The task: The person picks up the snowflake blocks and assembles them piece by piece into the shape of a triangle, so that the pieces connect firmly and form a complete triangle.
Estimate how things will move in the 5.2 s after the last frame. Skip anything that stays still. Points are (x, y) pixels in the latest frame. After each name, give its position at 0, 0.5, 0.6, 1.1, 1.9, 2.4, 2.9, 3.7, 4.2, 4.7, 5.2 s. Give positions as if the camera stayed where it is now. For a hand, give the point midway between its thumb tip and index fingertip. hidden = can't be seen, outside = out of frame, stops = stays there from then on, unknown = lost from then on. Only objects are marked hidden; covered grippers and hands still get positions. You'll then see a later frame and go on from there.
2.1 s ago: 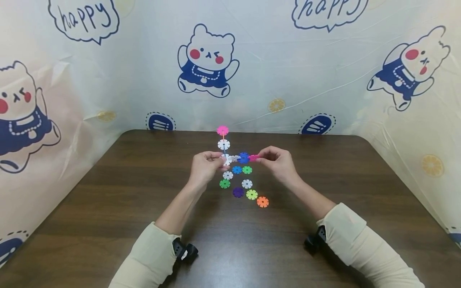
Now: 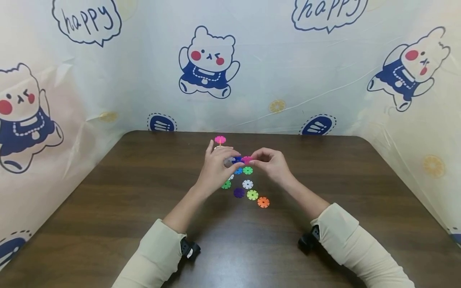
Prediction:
multicolored snowflake block chain: (231, 160) (231, 160) (231, 160) (231, 158) (229, 157) (229, 156) (228, 155) (229, 156) (231, 156) (229, 157) (218, 161)
green snowflake block: (248, 170) (248, 170) (248, 170) (247, 171) (253, 175) (254, 147) (252, 149) (248, 150) (248, 150) (246, 151) (240, 153)
left hand: (236, 160) (234, 161) (232, 161) (230, 160) (228, 159) stops
right hand: (244, 161) (242, 160) (241, 160) (240, 170) (247, 172) (251, 147) (250, 148) (245, 151) (245, 152) (243, 152) (239, 157)

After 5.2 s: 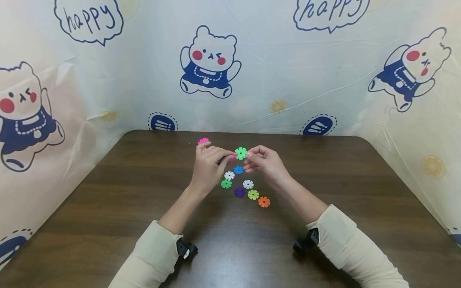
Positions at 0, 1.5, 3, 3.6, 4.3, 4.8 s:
multicolored snowflake block chain: (220, 160) (221, 160) (221, 162) (224, 162) (205, 153) (205, 152)
orange snowflake block: (264, 202) (259, 173) (252, 153) stops
right hand: (240, 157) (254, 173) (248, 153) (250, 156) (246, 171) (241, 185)

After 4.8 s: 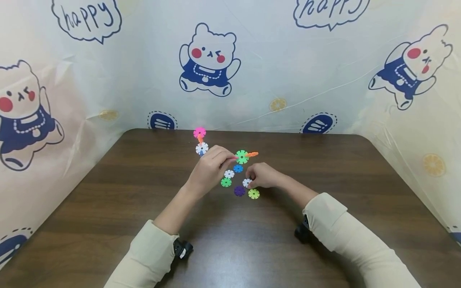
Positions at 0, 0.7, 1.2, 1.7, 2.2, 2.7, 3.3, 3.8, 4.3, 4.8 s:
multicolored snowflake block chain: (204, 151) (203, 151) (203, 152) (202, 151) (202, 151) (198, 151) (198, 153) (202, 152) (229, 162) (232, 166)
green snowflake block: (242, 157) (241, 156) (241, 156) (240, 155) (240, 156) (237, 154) (240, 155) (243, 153) (250, 153) (255, 155)
orange snowflake block: (253, 154) (251, 153) (251, 153) (250, 153) (250, 153) (248, 152) (249, 152) (253, 149) (260, 149) (265, 150)
white snowflake block: (247, 182) (257, 160) (263, 148) (261, 148) (259, 148) (257, 149) (257, 149) (260, 146) (267, 146) (272, 147)
left hand: (229, 161) (228, 160) (229, 160) (228, 160) (228, 159) (225, 157) (228, 158) (231, 158) (214, 143) (191, 137)
right hand: (241, 184) (252, 158) (260, 146) (258, 146) (255, 147) (253, 149) (253, 148) (256, 146) (264, 146) (269, 146)

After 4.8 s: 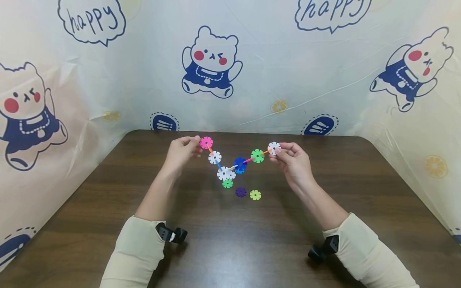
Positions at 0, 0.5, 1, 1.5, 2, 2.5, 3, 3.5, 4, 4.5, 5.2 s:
multicolored snowflake block chain: (234, 167) (234, 166) (221, 151) (219, 148) (220, 151) (233, 158) (240, 158) (236, 152) (236, 152) (224, 148) (218, 147)
green snowflake block: (257, 156) (255, 156) (241, 145) (238, 143) (239, 147) hidden hidden hidden hidden hidden (229, 145)
orange snowflake block: (267, 151) (265, 153) (249, 145) (246, 142) (246, 146) hidden hidden hidden hidden (242, 144) (234, 144)
white snowflake block: (274, 148) (273, 150) (255, 144) (252, 140) (253, 144) hidden hidden hidden hidden (248, 143) (240, 143)
yellow-green snowflake block: (255, 195) (255, 195) (255, 195) (255, 194) (255, 191) (250, 151) (246, 145) (244, 147) (244, 147) (228, 142) (220, 138)
left hand: (193, 138) (197, 139) (192, 132) (190, 131) (193, 135) (213, 146) (226, 154) (226, 154) (228, 155) (212, 149) (205, 145)
right hand: (271, 147) (268, 151) (251, 179) (249, 195) (252, 189) (246, 151) (242, 144) (240, 146) (240, 148) (235, 160) (233, 168)

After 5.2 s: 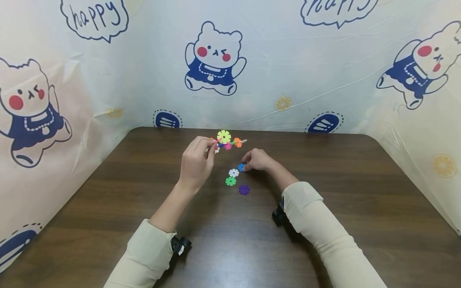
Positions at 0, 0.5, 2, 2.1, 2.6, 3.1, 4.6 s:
multicolored snowflake block chain: (222, 145) (222, 146) (240, 161) (243, 163) (241, 168) (236, 164) (207, 151)
green snowflake block: (233, 143) (233, 144) (259, 163) (262, 167) (262, 173) (254, 168) (224, 149)
orange snowflake block: (238, 142) (238, 143) (266, 165) (269, 168) (269, 176) (261, 170) (230, 149)
white snowflake block: (244, 141) (245, 142) (273, 166) (276, 170) (277, 178) (267, 172) (236, 149)
yellow-green snowflake block: (224, 137) (224, 138) (244, 149) (244, 149) (243, 151) (238, 148) (204, 133)
blue snowflake block: (242, 167) (246, 166) (256, 147) (257, 147) (255, 149) (250, 146) (214, 128)
left hand: (208, 143) (208, 144) (225, 153) (226, 153) (225, 152) (219, 150) (187, 138)
right hand: (236, 166) (241, 164) (255, 147) (254, 147) (250, 150) (247, 153) (237, 192)

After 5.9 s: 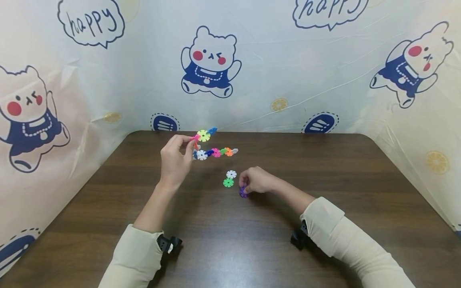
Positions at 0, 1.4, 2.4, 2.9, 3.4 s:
multicolored snowflake block chain: (206, 154) (231, 155) (217, 152) (198, 145) (195, 145)
green snowflake block: (223, 151) (246, 155) (233, 150) (213, 141) (210, 142)
orange snowflake block: (229, 152) (251, 156) (239, 150) (218, 140) (216, 141)
white snowflake block: (235, 151) hidden (244, 148) (225, 138) (222, 139)
yellow-green snowflake block: (203, 136) (232, 148) (216, 144) (195, 134) (191, 134)
blue snowflake block: (212, 130) (243, 145) (227, 139) (203, 128) (200, 128)
purple snowflake block: (243, 191) (252, 142) (234, 136) (211, 125) (206, 125)
left hand: (188, 141) (215, 154) (199, 149) (179, 142) (175, 141)
right hand: (237, 190) (247, 139) (239, 148) (226, 161) (223, 173)

